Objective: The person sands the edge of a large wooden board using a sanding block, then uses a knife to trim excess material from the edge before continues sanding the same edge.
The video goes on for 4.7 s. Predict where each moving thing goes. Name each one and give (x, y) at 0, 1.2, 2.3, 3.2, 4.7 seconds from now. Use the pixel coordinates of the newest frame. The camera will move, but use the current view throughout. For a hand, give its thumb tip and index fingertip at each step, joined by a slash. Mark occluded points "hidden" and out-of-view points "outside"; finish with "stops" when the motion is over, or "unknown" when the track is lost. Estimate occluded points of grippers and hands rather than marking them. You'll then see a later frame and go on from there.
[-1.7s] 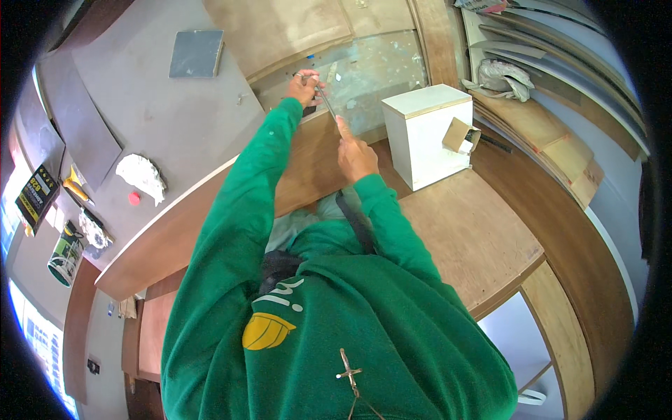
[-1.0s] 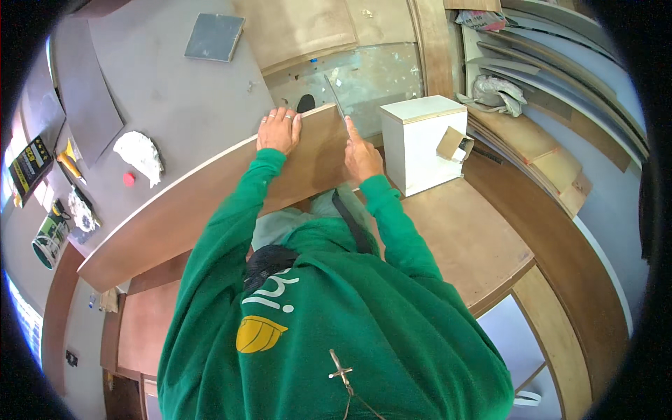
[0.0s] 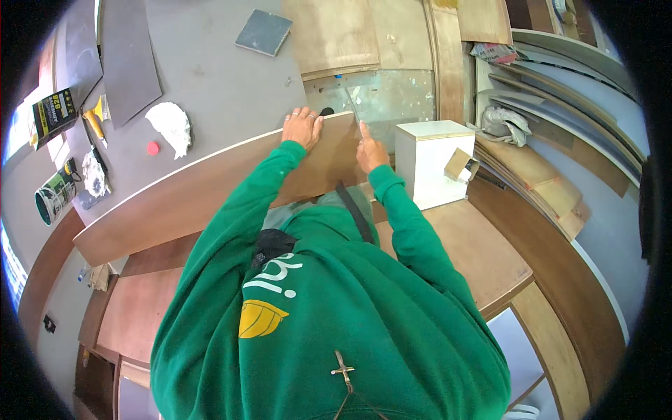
knife with pale wooden handle: (356, 113) (350, 115) (352, 126) (355, 147) (357, 165)
left hand: (321, 119)/(314, 118) (303, 119)/(297, 118) stops
right hand: (361, 144)/(362, 122) (356, 144)/(359, 121) (358, 154)/(360, 133) (357, 174)/(359, 152) (362, 182)/(361, 162)

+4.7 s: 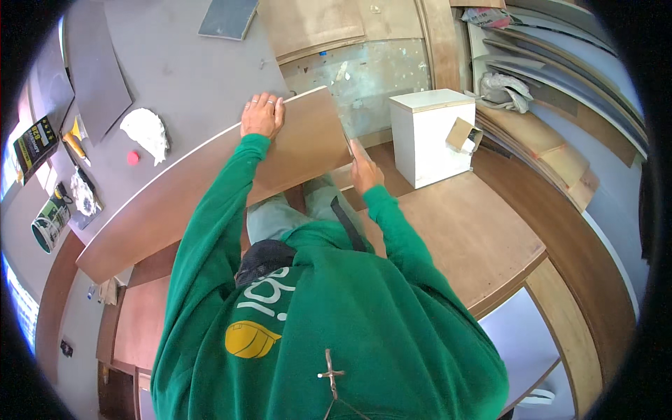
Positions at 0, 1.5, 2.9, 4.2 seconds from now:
long wooden board: (202, 187) (190, 189) (255, 168) (257, 166)
knife with pale wooden handle: (349, 145) (202, 61) (192, 66) (192, 66)
dark gray sanding block: (228, 17) (228, 17) (344, 104) (338, 86)
left hand: (280, 100)/(274, 100) (279, 117)/(272, 103) (269, 103)/(266, 105) (273, 103)/(270, 105)
right hand: (357, 163)/(353, 141) (223, 78)/(209, 60) (331, 118)/(332, 91) (327, 97)/(328, 72)

